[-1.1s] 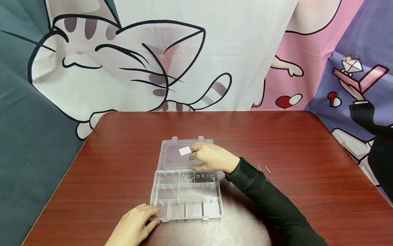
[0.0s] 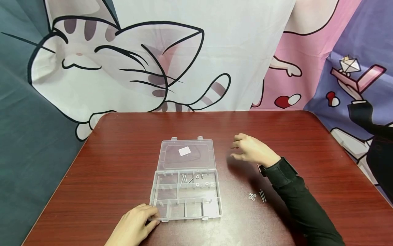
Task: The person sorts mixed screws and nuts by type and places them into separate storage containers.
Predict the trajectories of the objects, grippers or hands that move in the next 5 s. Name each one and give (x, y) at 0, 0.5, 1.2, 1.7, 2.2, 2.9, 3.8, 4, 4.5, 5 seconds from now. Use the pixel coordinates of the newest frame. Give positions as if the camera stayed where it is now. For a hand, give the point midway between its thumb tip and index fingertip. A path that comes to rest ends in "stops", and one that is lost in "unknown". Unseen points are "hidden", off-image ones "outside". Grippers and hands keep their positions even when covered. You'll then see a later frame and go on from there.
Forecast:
short silver screw: (258, 168) (258, 168) (258, 168) (259, 168) (259, 167) (259, 166) (258, 165) (257, 164) (247, 157) (233, 153)
right hand: (228, 153) (240, 158) (252, 168) (254, 170) (253, 170) (253, 168) (252, 167) (250, 165) (241, 159) (227, 156)

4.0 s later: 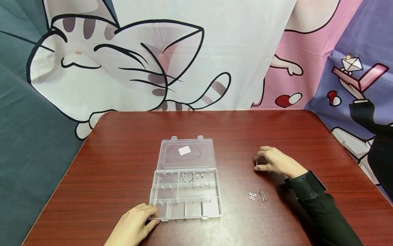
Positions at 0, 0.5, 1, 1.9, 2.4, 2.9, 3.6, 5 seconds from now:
short silver screw: (257, 163) (247, 157) (233, 153) (207, 156) (194, 163) (181, 171) (182, 178) (182, 178)
right hand: (250, 165) (241, 158) (227, 156) (202, 158) (188, 167) (175, 174) (176, 170) (212, 154)

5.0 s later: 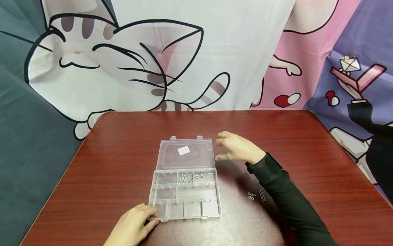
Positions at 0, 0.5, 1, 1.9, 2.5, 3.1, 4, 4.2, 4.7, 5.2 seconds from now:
short silver screw: (266, 168) (266, 168) (266, 168) (266, 168) (265, 166) (265, 166) (262, 164) (259, 162) (244, 156) (228, 154)
right hand: (212, 154) (228, 153) (242, 154) (260, 165) (262, 167) (263, 168) (260, 166) (257, 164) (243, 158) (227, 155)

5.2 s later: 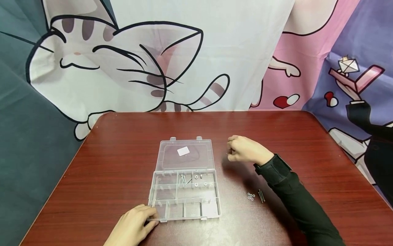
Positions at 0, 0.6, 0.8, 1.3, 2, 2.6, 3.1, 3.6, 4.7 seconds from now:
short silver screw: (228, 154) (208, 155) (202, 157) (189, 166) (184, 171) (180, 179) stops
right hand: (227, 155) (208, 156) (201, 158) (188, 166) (182, 170) (182, 170) (187, 167) (199, 162) (237, 160)

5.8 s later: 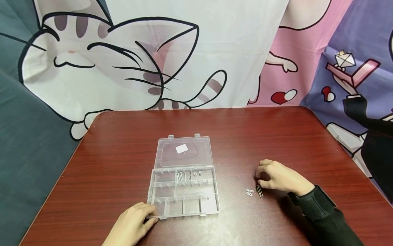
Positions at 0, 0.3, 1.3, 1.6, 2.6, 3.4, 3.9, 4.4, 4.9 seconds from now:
long silver screw: (259, 192) (259, 192) (259, 193) (259, 193) (260, 194) (259, 187) (241, 177) (225, 170) (206, 166)
right hand: (254, 181) (254, 188) (255, 193) (255, 193) (259, 197) (256, 189) (240, 179) (225, 171) (205, 167)

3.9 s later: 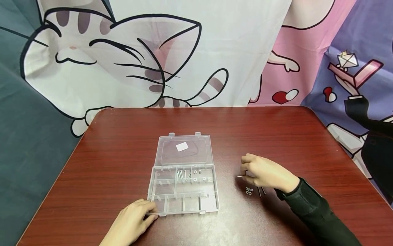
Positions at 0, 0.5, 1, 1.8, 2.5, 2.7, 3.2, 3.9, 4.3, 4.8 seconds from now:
long silver screw: (241, 176) (225, 168) (206, 165) (177, 166) (165, 167) (164, 167) (169, 178) stops
right hand: (240, 177) (225, 170) (206, 165) (175, 166) (166, 168) (163, 168) (161, 167) (177, 156) (198, 150) (227, 150)

